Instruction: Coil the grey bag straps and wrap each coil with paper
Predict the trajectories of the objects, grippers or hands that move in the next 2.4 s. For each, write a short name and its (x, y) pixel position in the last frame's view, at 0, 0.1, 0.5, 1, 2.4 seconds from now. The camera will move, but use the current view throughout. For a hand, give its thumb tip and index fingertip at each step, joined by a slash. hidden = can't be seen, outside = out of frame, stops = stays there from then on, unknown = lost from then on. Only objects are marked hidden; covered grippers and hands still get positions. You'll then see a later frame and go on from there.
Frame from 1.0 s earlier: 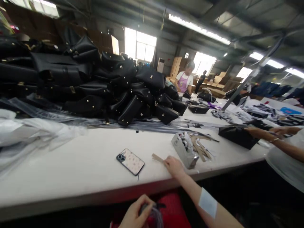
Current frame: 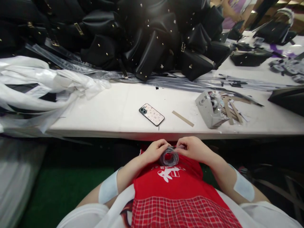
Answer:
grey bag strap: (169, 158) (171, 158) (175, 159) (174, 160) (179, 147)
left hand: (170, 146)/(169, 149) (173, 149)/(171, 150) (177, 153)/(176, 155) (173, 150)/(171, 150) (180, 147)/(176, 147)
right hand: (174, 150)/(177, 151) (174, 147)/(177, 148) (171, 146)/(171, 149) (176, 148)/(173, 150) (228, 120)/(223, 123)

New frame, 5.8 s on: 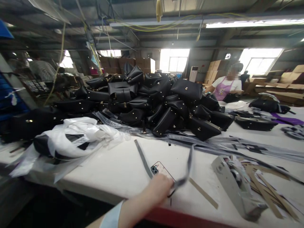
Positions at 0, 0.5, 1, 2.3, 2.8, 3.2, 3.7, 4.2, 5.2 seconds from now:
grey bag strap: (177, 184) outside outside outside outside (192, 198) outside outside (191, 192)
left hand: (167, 188)/(168, 188) (156, 213)/(161, 214) outside outside (202, 222)/(197, 226) (195, 202)/(203, 203) (211, 211)/outside (209, 211)/outside (181, 168)/(190, 175)

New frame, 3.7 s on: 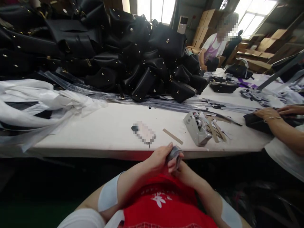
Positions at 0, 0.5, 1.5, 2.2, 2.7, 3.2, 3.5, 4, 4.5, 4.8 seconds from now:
grey bag strap: (175, 155) (174, 155) (162, 136) (167, 158) (158, 179) (155, 178) (152, 178) (152, 175) (153, 177) (155, 175)
paper strip: (173, 136) (173, 136) (173, 136) (173, 136) (173, 136) (170, 130) (170, 132) (162, 143) (154, 168) (158, 168)
left hand: (173, 143)/(183, 157) (172, 144)/(177, 162) (155, 120)/(162, 125) (166, 142)/(169, 159) (160, 163)/(161, 166) (156, 165)/(160, 166) (152, 164)/(156, 165) (152, 161)/(155, 164) (154, 162)/(156, 166) (154, 162)/(157, 165)
right hand: (167, 169)/(164, 170) (182, 150)/(176, 151) (166, 163)/(165, 167) unknown

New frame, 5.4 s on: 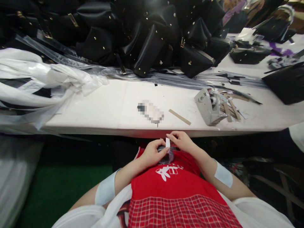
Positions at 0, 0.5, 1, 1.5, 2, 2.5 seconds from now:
grey bag strap: (166, 156) (166, 156) (167, 155) (163, 148) (172, 143) (175, 143)
paper strip: (168, 144) (167, 144) (166, 145) (164, 143) (173, 140) (178, 140)
left hand: (169, 149)/(168, 149) (165, 144)/(165, 147) (167, 146)/(165, 143) (166, 140)/(166, 138) (171, 139)/(169, 136) (175, 140)/(172, 138)
right hand: (166, 138)/(168, 143) (167, 140)/(166, 144) (166, 144)/(169, 146) (174, 149)/(164, 140) (222, 109)/(218, 113) (226, 120)/(224, 123)

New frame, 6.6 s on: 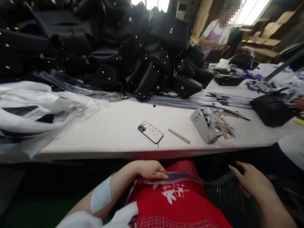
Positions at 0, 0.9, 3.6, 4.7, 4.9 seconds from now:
grey bag strap: (183, 177) (166, 183) (184, 154) (177, 151) (171, 138)
left hand: (172, 181)/(161, 191) (180, 177)/(177, 190) (191, 161)/(186, 164) (173, 137)/(179, 157) (161, 124)/(172, 134)
right hand: (219, 162)/(220, 156) (177, 182)/(177, 182) (193, 160)/(188, 160) (191, 152)/(187, 158) (181, 161)/(179, 160)

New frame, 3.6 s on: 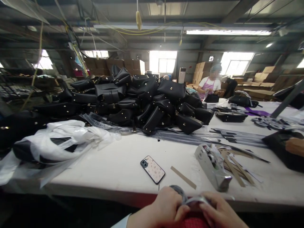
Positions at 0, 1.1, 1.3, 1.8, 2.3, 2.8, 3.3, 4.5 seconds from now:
grey bag strap: (184, 197) (177, 194) (171, 176) (182, 195) (179, 210) outside outside outside
paper strip: (183, 177) (183, 177) (183, 177) (183, 177) (183, 177) (178, 173) (176, 176) (173, 223)
left hand: (189, 205)/(187, 213) (172, 174)/(177, 200) (161, 159)/(170, 169) (186, 198)/(180, 217) (172, 185)/(176, 189) (164, 215)/(162, 224) (166, 212)/(171, 222) (174, 219)/outside
right hand: (195, 208)/(191, 209) (193, 197)/(191, 207) (182, 209)/(182, 209) (189, 194)/(190, 199) (178, 207)/(176, 205) (184, 179)/(185, 176) (185, 182)/(188, 188) (176, 224)/outside

